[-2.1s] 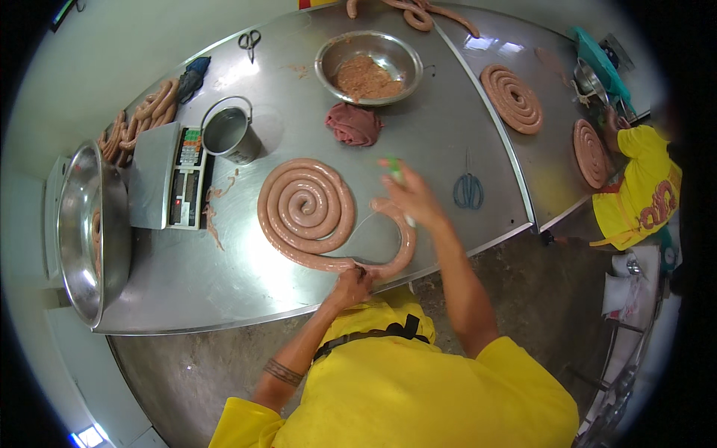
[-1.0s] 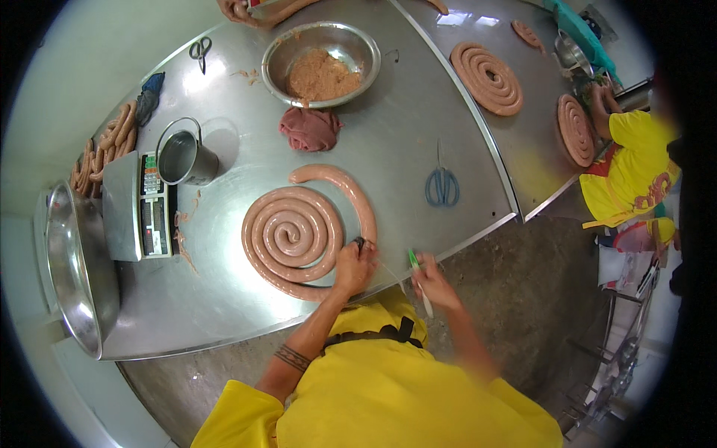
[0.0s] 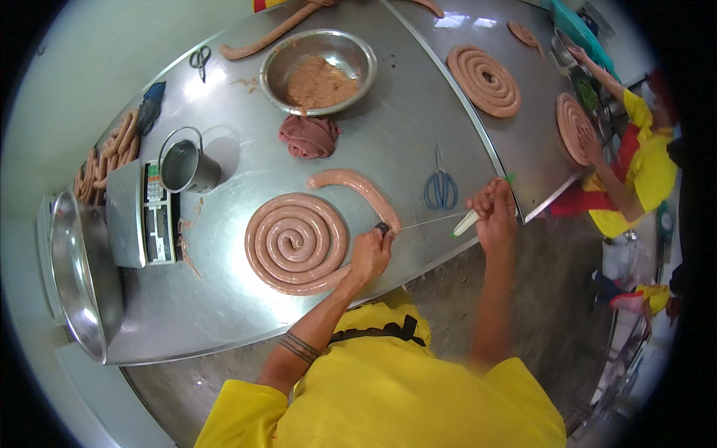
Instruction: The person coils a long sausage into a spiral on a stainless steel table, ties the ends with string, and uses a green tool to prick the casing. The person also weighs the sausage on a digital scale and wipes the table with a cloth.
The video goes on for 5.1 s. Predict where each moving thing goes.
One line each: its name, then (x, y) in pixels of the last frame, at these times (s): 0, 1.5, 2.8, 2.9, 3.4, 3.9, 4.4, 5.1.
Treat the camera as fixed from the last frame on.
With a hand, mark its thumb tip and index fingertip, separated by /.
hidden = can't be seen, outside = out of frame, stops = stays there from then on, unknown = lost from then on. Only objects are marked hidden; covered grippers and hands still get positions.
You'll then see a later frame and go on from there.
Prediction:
long coiled sausage: (296, 241) (303, 240) (304, 245) (304, 244) (313, 241) (320, 232) (308, 243) (308, 243)
green tool wound with white string: (479, 209) (501, 249) (409, 235) (394, 238) (397, 238) (400, 239) stops
left hand: (387, 231)/(381, 237) (393, 240)/(391, 248) (322, 290)/(315, 284) (275, 278)/(262, 275) (270, 245)/(279, 242) (272, 243)/(286, 236) (253, 302)/(258, 302) (142, 277)/(153, 272)
right hand: (488, 188)/(475, 199) (488, 240)/(482, 235) (403, 210)/(405, 204) (381, 232)/(391, 218) (365, 240)/(385, 202) (401, 220)/(408, 204) (296, 243)/(291, 240) (135, 165)/(154, 155)

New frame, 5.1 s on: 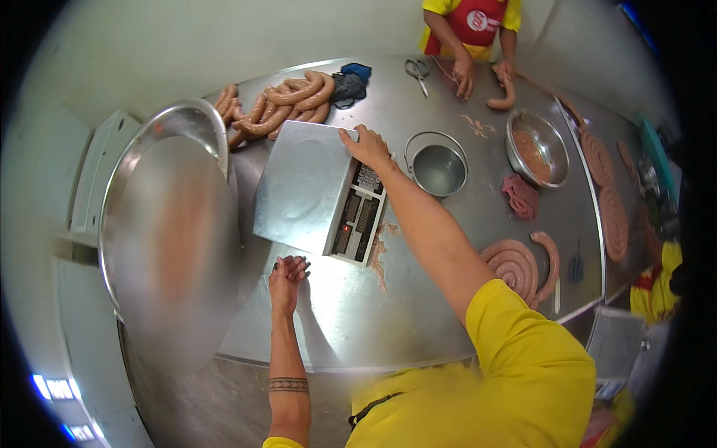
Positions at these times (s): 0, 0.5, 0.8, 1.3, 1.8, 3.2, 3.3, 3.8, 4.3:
digital scale with green and orange keys: (317, 193) (316, 222) (302, 272) (285, 294) (284, 297) (325, 305) (323, 306) (308, 298) (281, 304)
left hand: (277, 259)/(291, 259) (256, 246)/(274, 238) (242, 282)/(257, 273) (229, 299)/(243, 293) (229, 292)/(242, 286) (252, 286)/(272, 281) (250, 287)/(268, 281) (248, 288)/(267, 284) (230, 338)/(240, 337)
right hand: (341, 132)/(357, 135) (361, 155)/(363, 174) (352, 234)/(354, 240) (338, 313)/(354, 295) (354, 295)/(345, 290) (391, 326)/(375, 323) (386, 328)/(375, 322) (472, 278)/(468, 278) (510, 197)/(521, 188)

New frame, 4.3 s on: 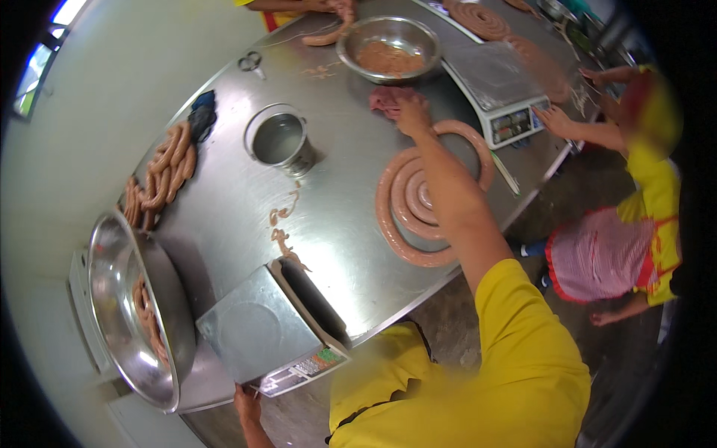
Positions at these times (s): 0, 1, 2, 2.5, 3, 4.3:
digital scale with green and orange keys: (271, 329) (288, 310) (288, 314) (292, 308) (286, 308) (286, 312)
pink cloth: (392, 103) (245, 334) (260, 292) (231, 355) (227, 369) (305, 297)
left hand: (233, 381)/(244, 376) (248, 353)/(264, 341) (256, 356)/(263, 342) stops
right hand: (396, 111)/(402, 95) (257, 344)/(234, 317) (262, 293)/(255, 265) (240, 350)/(233, 347) (245, 378)/(235, 370) (329, 320)/(317, 309)

